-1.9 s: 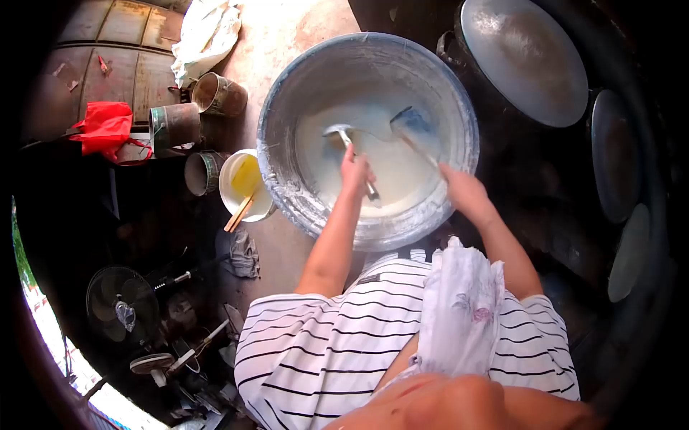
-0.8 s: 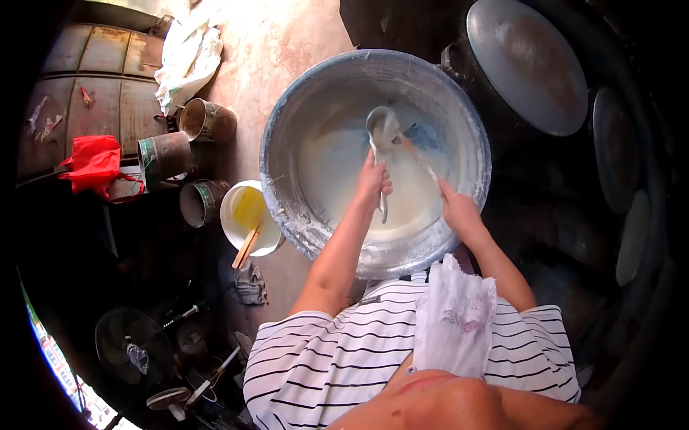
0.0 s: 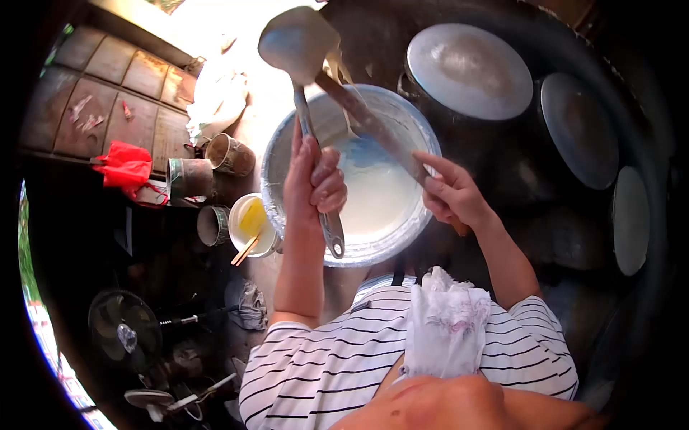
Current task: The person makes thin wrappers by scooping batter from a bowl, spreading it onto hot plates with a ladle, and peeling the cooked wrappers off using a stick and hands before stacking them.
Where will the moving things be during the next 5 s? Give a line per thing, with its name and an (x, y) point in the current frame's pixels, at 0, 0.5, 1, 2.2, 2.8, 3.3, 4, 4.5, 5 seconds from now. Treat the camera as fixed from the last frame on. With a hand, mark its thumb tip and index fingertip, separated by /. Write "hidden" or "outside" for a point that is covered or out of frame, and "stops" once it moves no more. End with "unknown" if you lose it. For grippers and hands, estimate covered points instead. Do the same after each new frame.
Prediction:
metal ladle: (307, 124) (336, 134) (621, 329) (619, 358) (638, 324) (635, 312) hidden (619, 341) (608, 353)
long flat spreading stick: (382, 134) (420, 162) (608, 350) (589, 386) (603, 381) (615, 357) (622, 356) (621, 357) (626, 338)
left hand: (304, 142)/(310, 125) (332, 138)/(314, 168) (610, 332)/(616, 326) (615, 358)/(619, 357) (633, 321)/(638, 322) (630, 314)/(635, 311) (637, 345)/(642, 339) (605, 353)/(615, 340) (594, 362)/(604, 350)
right hand: (429, 181)/(413, 155) (456, 226)/(446, 201) (564, 373)/(578, 360) (580, 380)/(583, 380) (590, 379)/(595, 378) (602, 363)/(607, 362) (604, 378)/(609, 374) (604, 376)/(609, 371) (611, 364)/(615, 359)

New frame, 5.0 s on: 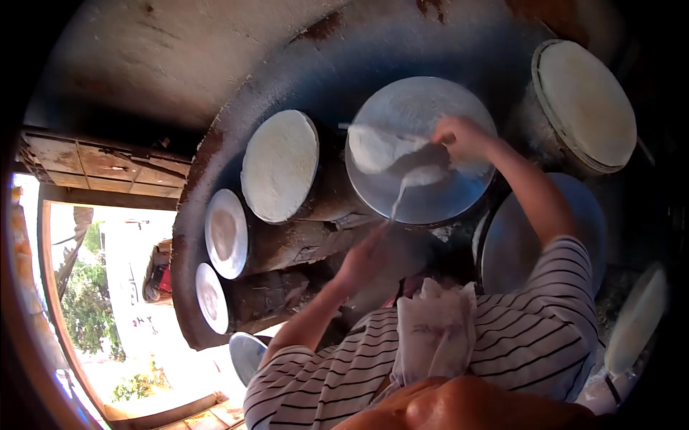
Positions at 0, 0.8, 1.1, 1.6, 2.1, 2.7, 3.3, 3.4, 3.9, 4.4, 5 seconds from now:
metal ladle: (397, 202) (352, 218) (300, 212) (227, 240) (240, 235) (356, 212) (365, 195) (372, 194) (360, 233) (187, 269) (214, 235)
long flat spreading stick: (396, 134) (470, 148) (467, 219) (364, 229) (399, 248) (456, 218) (456, 215) (440, 217) (403, 227) (342, 258) (239, 231)
left hand: (384, 258)/(380, 227) (359, 245)/(351, 217) (304, 250)/(303, 215) (229, 247)/(227, 233) (244, 250)/(245, 228) (353, 235)/(361, 201) (366, 186)/(350, 203) (374, 182)/(361, 196) (356, 224)/(345, 235) (186, 267)/(188, 279) (214, 238)/(215, 231)
right hand: (454, 143)/(445, 136) (508, 192)/(498, 181) (469, 256)/(469, 243) (355, 247)/(366, 237) (394, 276)/(404, 264) (457, 260)/(460, 246) (463, 255)/(466, 243) (456, 262)/(459, 249) (412, 251)/(419, 238) (362, 300)/(364, 285) (248, 247)/(244, 236)

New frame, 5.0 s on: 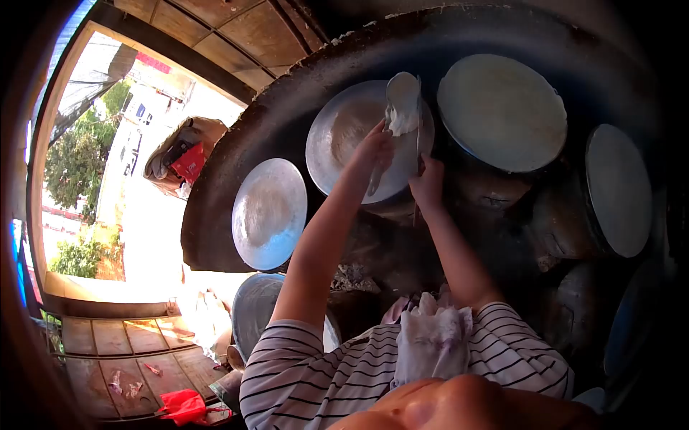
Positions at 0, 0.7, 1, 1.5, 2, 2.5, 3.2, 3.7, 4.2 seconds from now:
metal ladle: (388, 127) (334, 117) (317, 127) (308, 163) (323, 187) (366, 183) (357, 209) (283, 193) (239, 252)
long flat spreading stick: (419, 145) (386, 118) (377, 114) (396, 102) (379, 100) (347, 102) (380, 142) (355, 173) (385, 208)
left hand: (387, 130)/(390, 122) (339, 135)/(335, 117) (320, 149)/(315, 132) (316, 180)/(308, 163) (340, 205)/(322, 190) (380, 215)/(364, 193) (379, 230)/(357, 219) (309, 226)/(285, 201) (259, 277)/(238, 245)
right hand: (419, 173)/(421, 155) (412, 157)/(408, 144) (413, 151)/(406, 140) (425, 133)/(414, 125) (413, 112)/(401, 110) (391, 104)/(379, 103) (433, 122)/(416, 123) (409, 210)/(402, 198) (386, 233)/(389, 219)

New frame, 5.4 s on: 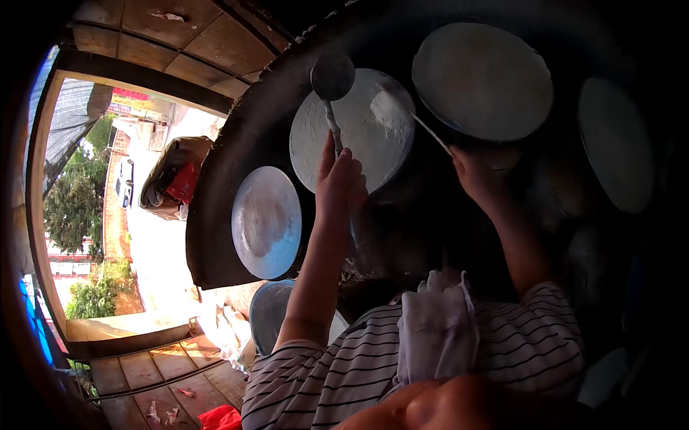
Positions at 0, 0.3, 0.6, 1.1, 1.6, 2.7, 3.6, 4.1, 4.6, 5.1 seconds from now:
metal ladle: (336, 131) (338, 139) (358, 167) (249, 220) (256, 206) (212, 264) (211, 274) (212, 274) (199, 261) (183, 314)
long flat spreading stick: (425, 127) (416, 134) (401, 164) (317, 205) (275, 199) (264, 193) (253, 234) (243, 224) (261, 238) (277, 253)
left hand: (344, 155)/(338, 133) (336, 139)/(333, 138) (362, 162)/(361, 161) (244, 215)/(247, 233) (258, 207)/(256, 201) (216, 270)/(220, 277) (219, 278)/(212, 273) (222, 278)/(213, 275) (209, 270)/(203, 264) (203, 323)/(204, 323)
right hand: (457, 157)/(454, 145) (452, 154)/(449, 145) (427, 196)/(424, 189) (357, 234)/(351, 218) (294, 221)/(288, 210) (289, 204)/(281, 202) (274, 215)/(270, 218) (268, 204)/(263, 208) (285, 201)/(277, 208) (319, 249)/(307, 250)

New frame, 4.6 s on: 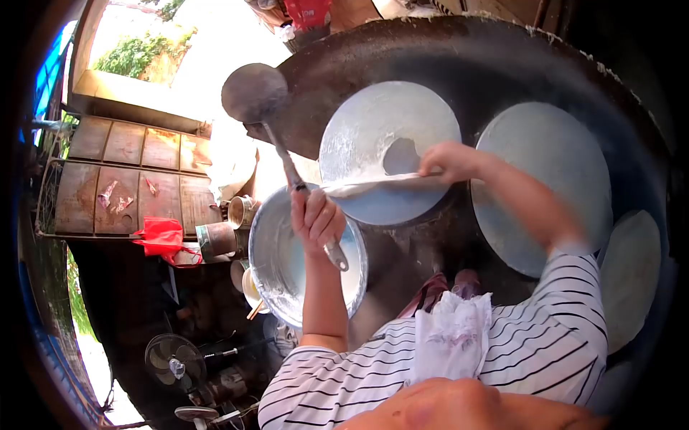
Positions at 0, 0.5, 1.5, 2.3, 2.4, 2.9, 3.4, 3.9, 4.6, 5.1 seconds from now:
metal ladle: (289, 163) (217, 231) (205, 269) (314, 214) (361, 200) (339, 197) (368, 224) (281, 277) hidden hidden
long flat spreading stick: (379, 181) (385, 220) (388, 255) (453, 170) (439, 183) (449, 188) (402, 229) (396, 277) hidden hidden
left hand: (295, 187)/(293, 173) (240, 257)/(243, 262) (218, 288)/(202, 262) (331, 249)/(314, 205) (365, 233)/(359, 191) (337, 189)/(333, 199) (375, 215)/(368, 234) (287, 275)/(288, 278) (349, 264)/(342, 269) (647, 226)/(656, 204)
right hand: (444, 177)/(428, 172) (430, 265)/(420, 256) (391, 284)/(395, 271) (455, 216)/(456, 201) (449, 213)/(449, 202) (457, 219)/(456, 205) (415, 270)/(416, 257) (419, 326)/(423, 310) (650, 305)/(651, 310) (657, 295)/(659, 295)

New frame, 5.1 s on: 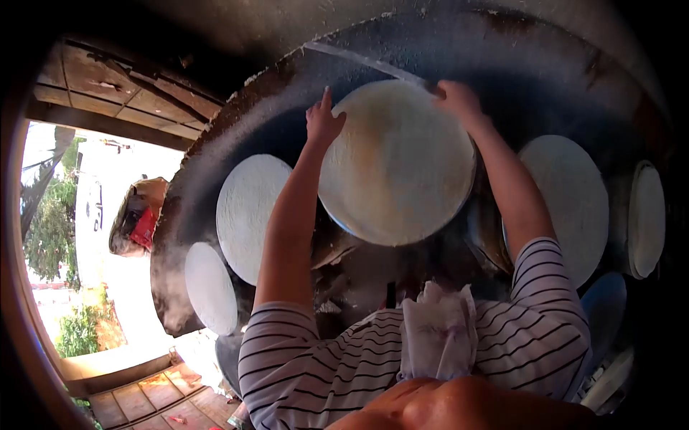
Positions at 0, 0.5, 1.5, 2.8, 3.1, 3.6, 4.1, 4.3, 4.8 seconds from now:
metal ladle: hidden hidden hidden hidden hidden hidden (292, 365) (287, 400) (283, 399)
long flat spreading stick: (379, 67) (484, 81) hidden outside outside (560, 362) (272, 350) (260, 372) (260, 373)
thin round wrapper: (396, 161) (399, 156) (669, 230) (648, 223) (648, 223) (648, 223) hidden hidden hidden
left hand: (340, 114)/(326, 93) (320, 104)/(317, 100) (660, 244)/(661, 244) (567, 406)/(574, 408) (576, 410)/(582, 410) (417, 391)/(413, 379) (291, 364)/(289, 366) (286, 399)/(283, 398) (279, 396)/(277, 393)
right hand: (436, 99)/(442, 92) (465, 95)/(470, 82) (661, 282)/(665, 275) outside outside (530, 397)/(530, 393) (302, 373)/(306, 370) (276, 369)/(269, 366) (269, 374)/(267, 371)

